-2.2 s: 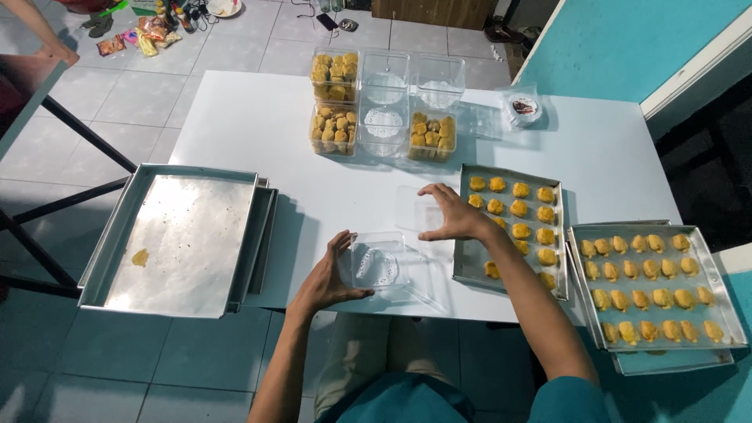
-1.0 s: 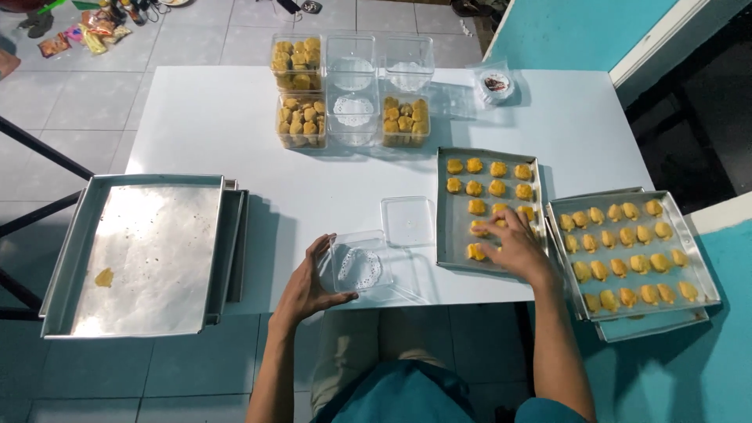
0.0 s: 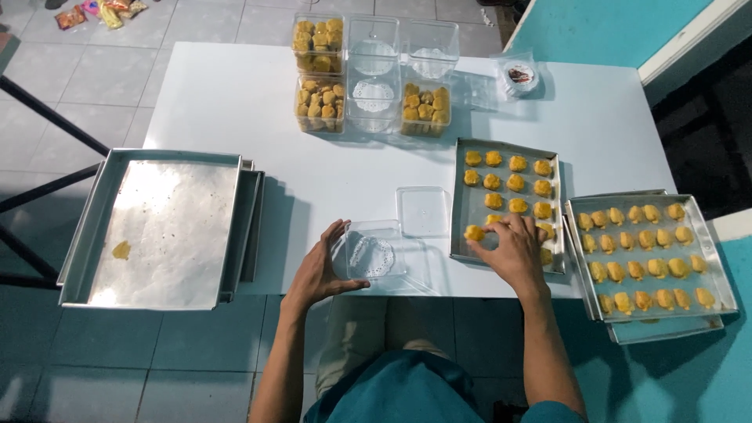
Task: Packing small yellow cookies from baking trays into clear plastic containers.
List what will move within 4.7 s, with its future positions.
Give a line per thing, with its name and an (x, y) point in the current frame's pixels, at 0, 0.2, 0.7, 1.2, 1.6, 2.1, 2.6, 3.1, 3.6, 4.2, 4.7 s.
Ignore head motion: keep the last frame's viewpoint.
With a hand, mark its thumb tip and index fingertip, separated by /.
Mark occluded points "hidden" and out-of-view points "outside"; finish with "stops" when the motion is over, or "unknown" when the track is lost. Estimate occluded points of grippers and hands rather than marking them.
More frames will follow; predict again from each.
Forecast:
small yellow cookie: (474, 233) (420, 235) (359, 242) stops
right hand: (466, 245)/(488, 236) (421, 248)/(429, 232) (362, 251)/(369, 238) (360, 248)/(364, 234) (362, 250)/(373, 237) (362, 246)/(371, 240) (361, 247)/(371, 240) (379, 237)/(383, 235) (490, 227)/(511, 231) (510, 251)/(531, 252) (507, 252)/(525, 248)

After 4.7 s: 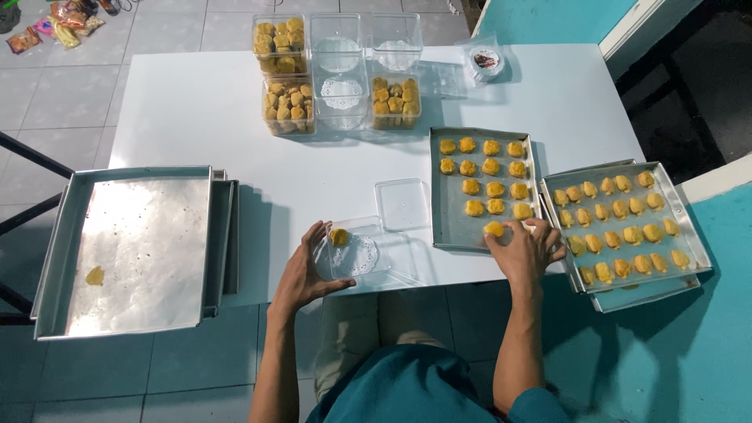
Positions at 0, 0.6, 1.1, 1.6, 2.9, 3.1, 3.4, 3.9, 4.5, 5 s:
small yellow cookie: (493, 229) (467, 219) (359, 237) stops
right hand: (488, 235)/(506, 229) (462, 225)/(480, 218) (362, 245)/(367, 232) (360, 243)/(363, 231) (363, 248)/(370, 240) (372, 236)/(375, 230) (399, 227)/(408, 234) (500, 225)/(507, 228) (513, 238)/(522, 227) (510, 239)/(525, 222)

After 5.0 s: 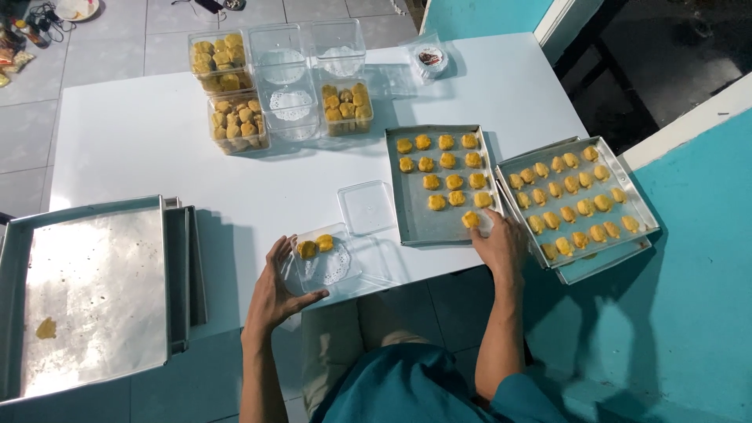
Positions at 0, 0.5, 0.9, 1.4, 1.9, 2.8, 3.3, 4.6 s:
small yellow cookie: (470, 220) (465, 219) (446, 212) (320, 246) (306, 250) stops
right hand: (475, 227)/(487, 209) (462, 225)/(476, 218) (440, 221)/(456, 211) (323, 258)/(326, 241) (313, 258)/(315, 243) (310, 257)/(321, 247) (313, 256)/(321, 247) (425, 213)/(439, 201)

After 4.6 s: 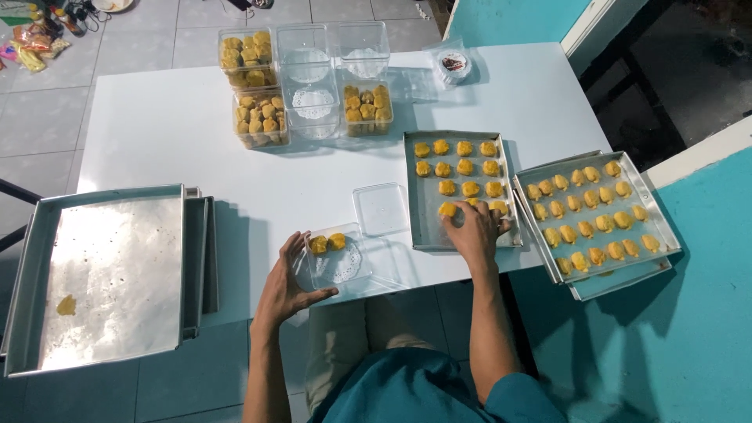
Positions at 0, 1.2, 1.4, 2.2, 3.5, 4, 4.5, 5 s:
small yellow cookie: (448, 210) (447, 211) (447, 211) (354, 235) (339, 241) stops
right hand: (442, 217)/(456, 206) (440, 216)/(458, 214) (439, 215)/(458, 212) (356, 247)/(362, 230) (341, 251)/(345, 236) (344, 252)/(350, 236) (343, 250)/(351, 238) (344, 243)/(351, 240)

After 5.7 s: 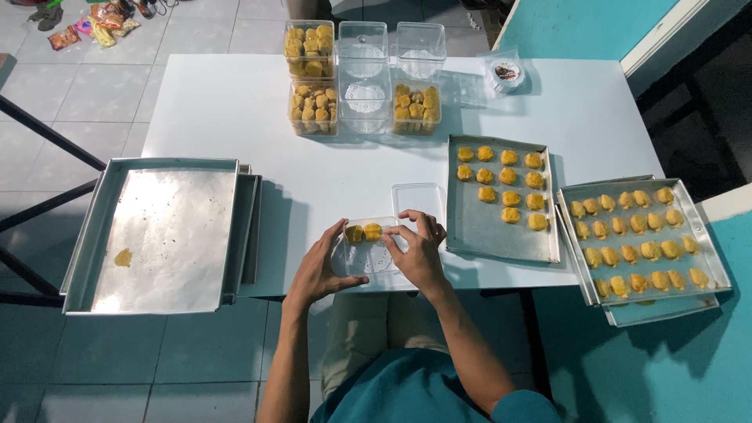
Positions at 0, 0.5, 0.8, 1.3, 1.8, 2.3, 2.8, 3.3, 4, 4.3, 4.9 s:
small yellow cookie: (510, 215) (510, 215) (510, 215) (510, 215) (510, 215) (511, 212) (506, 217) (505, 217) (453, 205) (369, 229) (355, 233)
right hand: (384, 235)/(388, 235) (382, 236)/(387, 235) (383, 237)/(389, 236) (388, 236)/(392, 237) (515, 217)/(531, 218) (507, 213)/(523, 217) (499, 221)/(520, 213) (494, 222)/(515, 220) (447, 215)/(461, 208) (373, 240)/(377, 225) (358, 243)/(360, 227)

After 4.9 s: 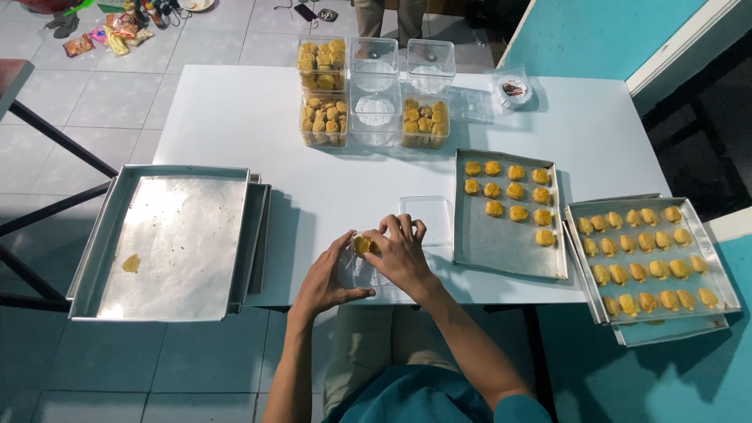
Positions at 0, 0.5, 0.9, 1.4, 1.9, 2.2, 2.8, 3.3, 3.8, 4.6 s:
right hand: (366, 255)/(368, 239) (367, 253)/(373, 240) (366, 253)/(373, 240) (367, 253)/(373, 240) (366, 252)/(373, 239) (366, 253)/(373, 240) (388, 242)/(398, 235) (528, 243)/(542, 242) (533, 241)/(546, 237) (521, 247)/(536, 241)

